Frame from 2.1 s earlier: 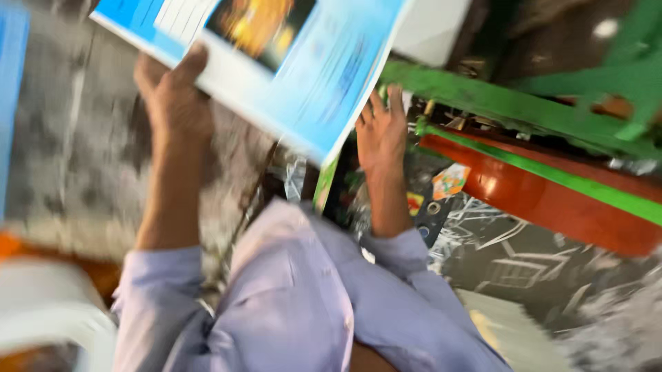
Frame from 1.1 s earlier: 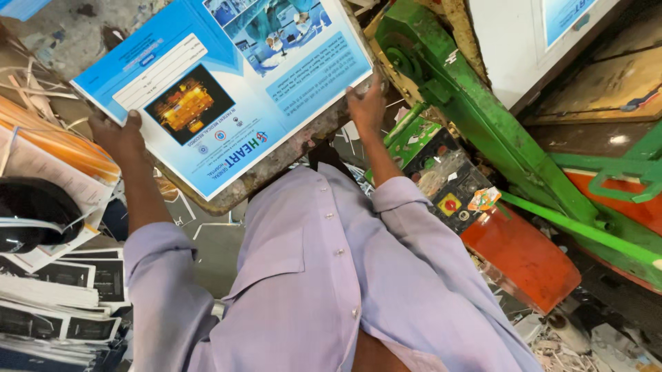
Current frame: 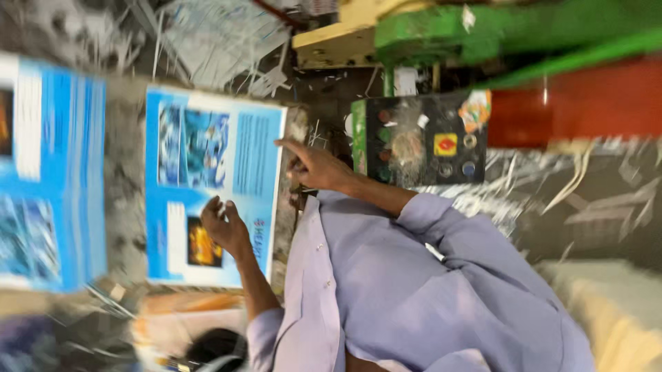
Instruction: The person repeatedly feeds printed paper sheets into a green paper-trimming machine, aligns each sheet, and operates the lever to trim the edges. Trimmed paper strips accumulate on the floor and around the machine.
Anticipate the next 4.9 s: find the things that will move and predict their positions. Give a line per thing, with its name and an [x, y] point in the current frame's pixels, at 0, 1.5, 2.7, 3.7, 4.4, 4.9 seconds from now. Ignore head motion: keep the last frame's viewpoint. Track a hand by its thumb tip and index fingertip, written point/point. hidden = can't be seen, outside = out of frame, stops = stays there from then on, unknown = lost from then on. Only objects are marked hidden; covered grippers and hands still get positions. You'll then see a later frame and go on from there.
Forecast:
blue printed hospital folder sheet: hidden outside [210, 211] [202, 197] [194, 162] [194, 162]
left hand: [229, 203]/[217, 198] outside [197, 272]/[190, 280] [197, 242]/[172, 259] [388, 75]/[387, 57] unknown
right hand: [292, 174]/[278, 139] [428, 58]/[435, 49] [271, 116]/[260, 95] [269, 106]/[252, 73] [383, 139]/[381, 123] [440, 101]/[441, 92]

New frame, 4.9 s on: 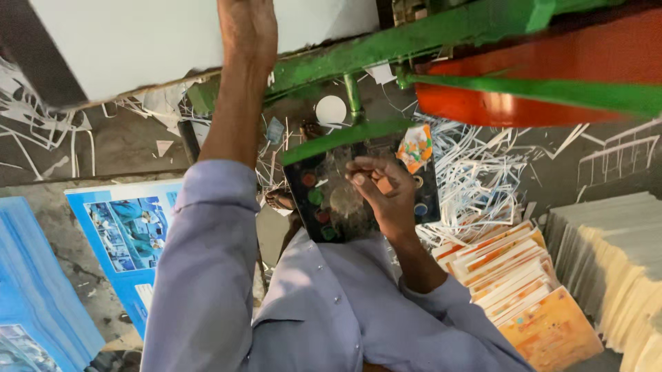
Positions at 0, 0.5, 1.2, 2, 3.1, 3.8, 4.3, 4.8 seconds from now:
blue printed hospital folder sheet: hidden [145, 29] [166, 289] [165, 285] [133, 256] [133, 256] [133, 256] hidden
blue printed hospital folder sheet: hidden hidden outside outside hidden hidden [143, 20] [154, 286]
right hand: [356, 178]/[357, 163] [342, 122]/[347, 96] [201, 189]/[192, 152] [203, 183]/[174, 163] [263, 245]/[253, 222] [350, 176]/[351, 163] [336, 133]/[343, 105] [215, 174]/[226, 130]

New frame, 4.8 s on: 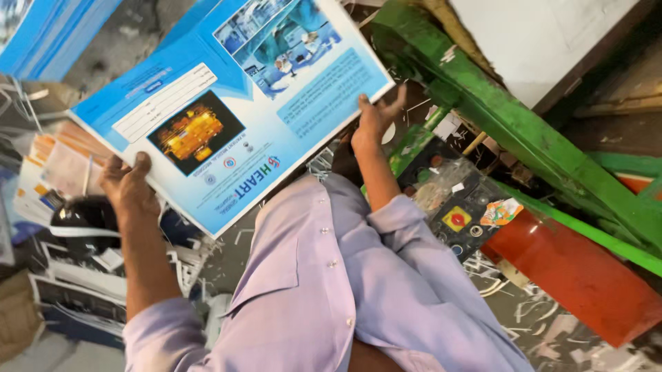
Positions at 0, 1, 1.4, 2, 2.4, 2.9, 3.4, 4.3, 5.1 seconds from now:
blue printed hospital folder sheet: [238, 109] [206, 106] [209, 104] [278, 95] [278, 95] [278, 95] [278, 95] hidden hidden
blue printed hospital folder sheet: hidden [227, 74] [227, 74] hidden hidden hidden outside [221, 115] [224, 110]
left hand: [147, 148]/[135, 134] [146, 147]/[131, 152] [148, 147]/[122, 150] [260, 69]/[247, 55] [541, 166]/[559, 159] unknown
right hand: [359, 93]/[397, 78] [337, 87]/[347, 50] [336, 85]/[350, 51] [358, 136]/[371, 116] [429, 173]/[434, 163] [490, 194]/[494, 186] [517, 177]/[518, 167] [349, 104]/[369, 82] [353, 90]/[356, 53]

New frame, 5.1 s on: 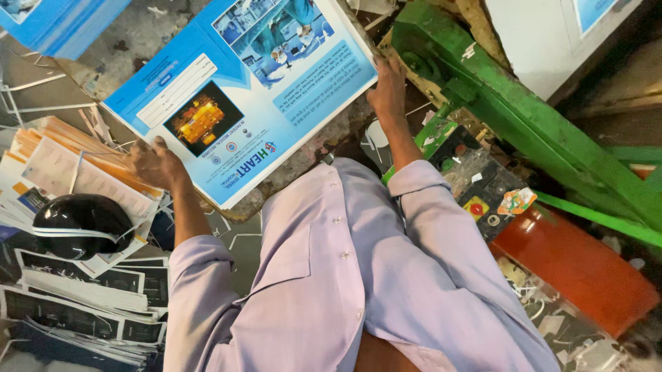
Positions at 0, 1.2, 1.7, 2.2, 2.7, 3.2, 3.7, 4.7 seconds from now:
blue printed hospital folder sheet: [243, 95] [313, 60] [313, 60] [313, 60] [313, 60] [313, 60] hidden hidden
blue printed hospital folder sheet: [598, 12] hidden hidden hidden [292, 75] [270, 112] [247, 110] [237, 99]
left hand: [155, 136]/[139, 140] [410, 75]/[414, 63] [625, 110]/[632, 91] unknown
right hand: [368, 83]/[374, 46] [395, 163]/[412, 133] [473, 174]/[482, 160] [499, 170]/[507, 161] [396, 98]/[403, 102] [371, 98]/[403, 77] [380, 97]/[387, 88] [348, 46]/[360, 39]

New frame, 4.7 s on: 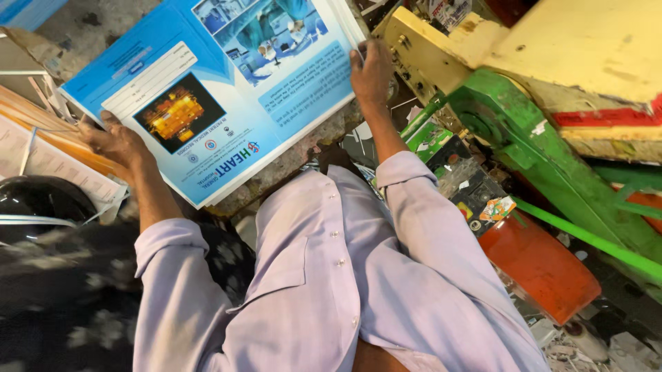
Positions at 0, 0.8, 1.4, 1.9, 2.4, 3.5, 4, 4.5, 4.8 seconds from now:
blue printed hospital folder sheet: [217, 88] [232, 78] [255, 31] [255, 31] [255, 31] hidden hidden hidden hidden
blue printed hospital folder sheet: hidden hidden hidden hidden [515, 14] [208, 99] [197, 97] [196, 92] [195, 84]
left hand: [93, 98]/[80, 101] [75, 79]/[14, 91] unknown
right hand: [345, 38]/[358, 31] [330, 79]/[356, 47] [470, 158]/[483, 149] [537, 122]/[536, 115] [514, 58]/[516, 61] [232, 175]/[235, 171] [356, 93]/[361, 37] [350, 85]/[352, 50] [349, 78]/[352, 41]

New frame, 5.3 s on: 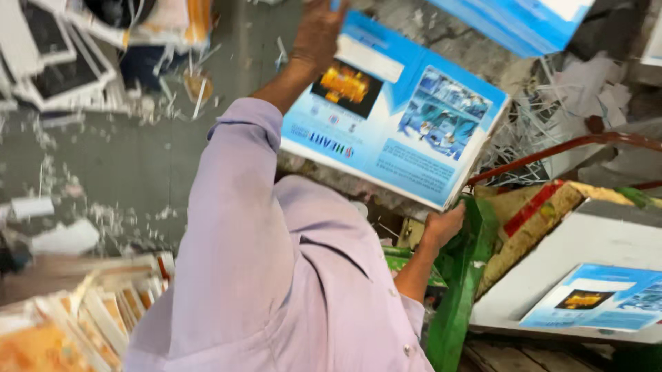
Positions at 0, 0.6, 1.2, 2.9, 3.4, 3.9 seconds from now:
blue printed hospital folder sheet: [388, 112] [391, 115] [429, 145] stops
right hand: [436, 207]/[465, 196] [409, 205]/[445, 189] [408, 229]/[460, 228] [447, 327]/[465, 329] [446, 334]/[440, 308] [428, 355]/[432, 348]

